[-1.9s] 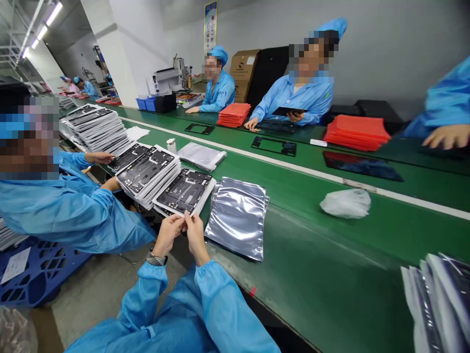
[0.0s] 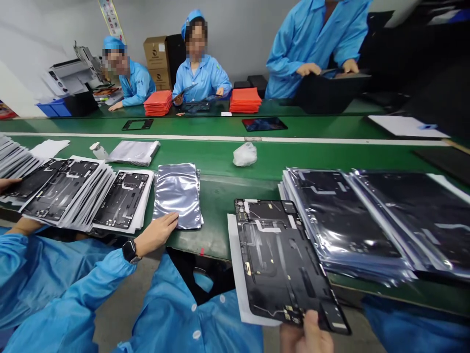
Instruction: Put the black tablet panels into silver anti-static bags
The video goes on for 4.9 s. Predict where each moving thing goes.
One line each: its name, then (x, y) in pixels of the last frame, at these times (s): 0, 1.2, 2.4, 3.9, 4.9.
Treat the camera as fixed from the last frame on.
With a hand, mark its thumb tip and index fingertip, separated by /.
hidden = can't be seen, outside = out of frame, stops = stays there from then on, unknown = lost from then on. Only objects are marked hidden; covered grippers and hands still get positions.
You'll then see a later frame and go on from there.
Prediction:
black tablet panel: (283, 260) (261, 275) (252, 283) (251, 228) (253, 255)
silver anti-static bag: (177, 194) (191, 202) (231, 193) (250, 225) (252, 254)
white separator sheet: (239, 270) (217, 280) (281, 269) (289, 237) (296, 252)
left hand: (175, 233)/(181, 225) (223, 211)/(221, 215) (245, 219)/(244, 219) (279, 268)/(274, 265) (231, 234)/(230, 234)
right hand: (305, 306)/(296, 298) (259, 318)/(254, 324) (255, 325)/(250, 313) (267, 265)/(259, 263) (286, 278)/(278, 274)

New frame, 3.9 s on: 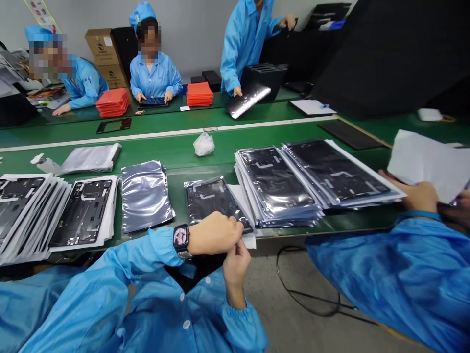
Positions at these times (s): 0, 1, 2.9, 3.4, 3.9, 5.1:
black tablet panel: (214, 208) (219, 230) (281, 172) (276, 178) stops
silver anti-static bag: (213, 206) (219, 230) (281, 172) (276, 178) stops
white separator sheet: (242, 208) (248, 218) hidden hidden hidden hidden
left hand: (236, 235)/(233, 234) (197, 217)/(198, 218) (268, 163)/(261, 164) (238, 181)/(236, 177) (123, 248)/(125, 248) (216, 189)/(218, 191)
right hand: (229, 236)/(224, 236) (242, 242)/(239, 240) unknown

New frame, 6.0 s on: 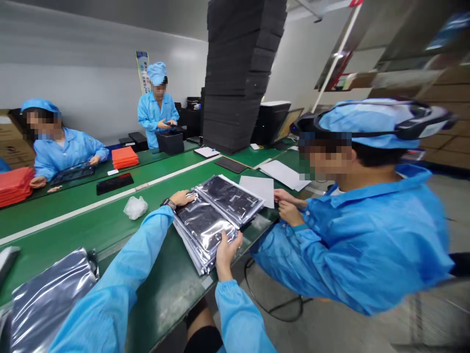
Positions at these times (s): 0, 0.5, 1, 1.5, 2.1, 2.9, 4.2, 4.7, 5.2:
black tablet panel: (206, 224) (196, 219) stops
silver anti-static bag: (206, 224) (196, 219) stops
black tablet panel: outside outside outside outside outside outside (122, 267) (152, 269) (181, 271)
silver anti-static bag: (48, 299) (48, 299) (48, 299) (48, 299) (48, 299) (48, 299) (48, 299) (48, 299) (50, 315)
white separator sheet: hidden hidden outside outside outside outside (103, 321) (135, 335) (167, 349)
left hand: (195, 198)/(191, 196) (101, 301)/(110, 298) outside outside outside outside (105, 342)/(115, 334) outside outside
right hand: (223, 232)/(239, 230) (199, 272)/(213, 257) outside outside outside outside (127, 290)/(132, 299) unknown

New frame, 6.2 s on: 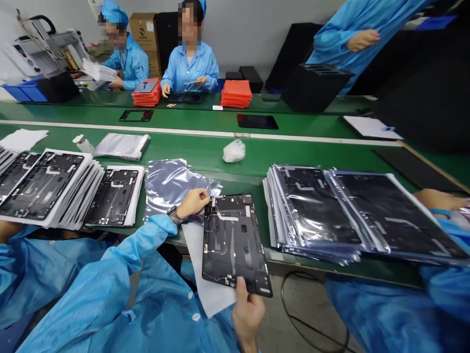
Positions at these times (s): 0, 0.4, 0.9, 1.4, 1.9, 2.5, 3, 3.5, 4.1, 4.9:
black tablet panel: (235, 242) (226, 242) (232, 248) (233, 249) (235, 251) (228, 249) (208, 219) (198, 200) stops
silver anti-static bag: (185, 188) (195, 180) (192, 182) (191, 182) (189, 181) (186, 180) (202, 203) (201, 200) (199, 201) (198, 203)
white separator sheet: (202, 275) (202, 283) (213, 294) (213, 292) (219, 305) (216, 303) (197, 271) (188, 257) (190, 262) (204, 253)
left hand: (208, 199)/(205, 202) (211, 200)/(208, 205) (213, 202)/(211, 204) (214, 205)/(211, 207) (212, 204)/(209, 205) (208, 202)/(206, 205) (213, 226)/(211, 228) (212, 230)/(209, 231) (212, 234)/(214, 235) (178, 204)/(177, 203)
right hand: (238, 278)/(233, 295) (228, 278)/(228, 271) (251, 278)/(245, 288) (252, 273)/(245, 282) (258, 277)/(246, 279) (251, 272)/(240, 275) (224, 238)/(216, 245) (211, 227)/(207, 228) (207, 223)/(207, 231) (230, 222)/(228, 232)

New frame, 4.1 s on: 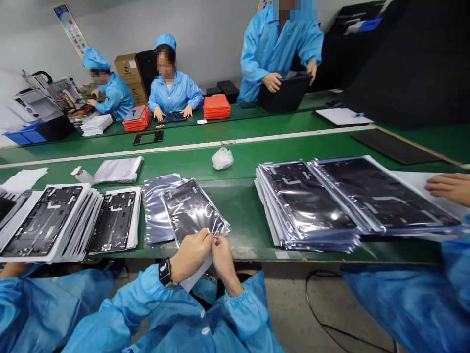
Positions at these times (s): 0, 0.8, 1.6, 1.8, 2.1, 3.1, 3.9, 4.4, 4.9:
black tablet panel: (192, 211) (200, 215) (198, 218) (204, 221) (235, 207) (259, 181) (229, 186) (274, 182) (378, 194)
silver anti-static bag: (194, 212) (201, 217) (198, 218) (204, 221) (235, 207) (259, 181) (229, 186) (274, 182) (378, 194)
white separator sheet: (195, 277) (205, 263) (322, 190) (352, 196) (326, 192) (349, 186) (303, 156) (307, 193) hidden
left hand: (211, 243)/(214, 244) (175, 218)/(175, 218) (179, 221)/(180, 218) (181, 221)/(181, 219) (201, 208)/(202, 205) (214, 189)/(214, 188) (198, 194)/(197, 195) (222, 190)/(220, 188) (312, 192)/(301, 193)
right hand: (206, 233)/(207, 241) (224, 228)/(226, 238) (375, 205)/(369, 208) (401, 212)/(406, 212) (374, 201)/(371, 208) (380, 211)/(385, 209) (340, 174)/(337, 164) (336, 215)/(337, 206) (338, 217)/(340, 219)

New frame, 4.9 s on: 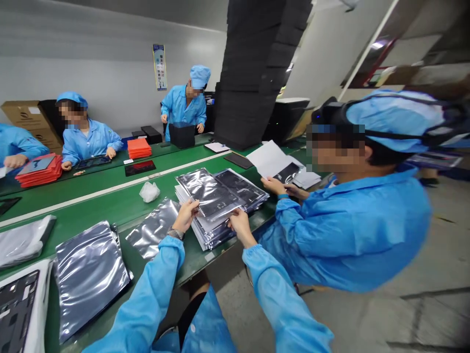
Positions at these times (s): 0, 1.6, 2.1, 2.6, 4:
black tablet panel: (208, 195) (144, 228) (144, 228) (144, 228) hidden
silver anti-static bag: (208, 195) (144, 228) (144, 228) (144, 228) hidden
silver anti-static bag: (153, 228) (157, 248) (150, 261) (100, 269) (94, 269)
left hand: (202, 201)/(200, 204) (183, 273)/(168, 251) (162, 276)/(162, 278) (78, 266)/(91, 259) outside
right hand: (226, 211)/(227, 213) (177, 263)/(180, 259) unknown

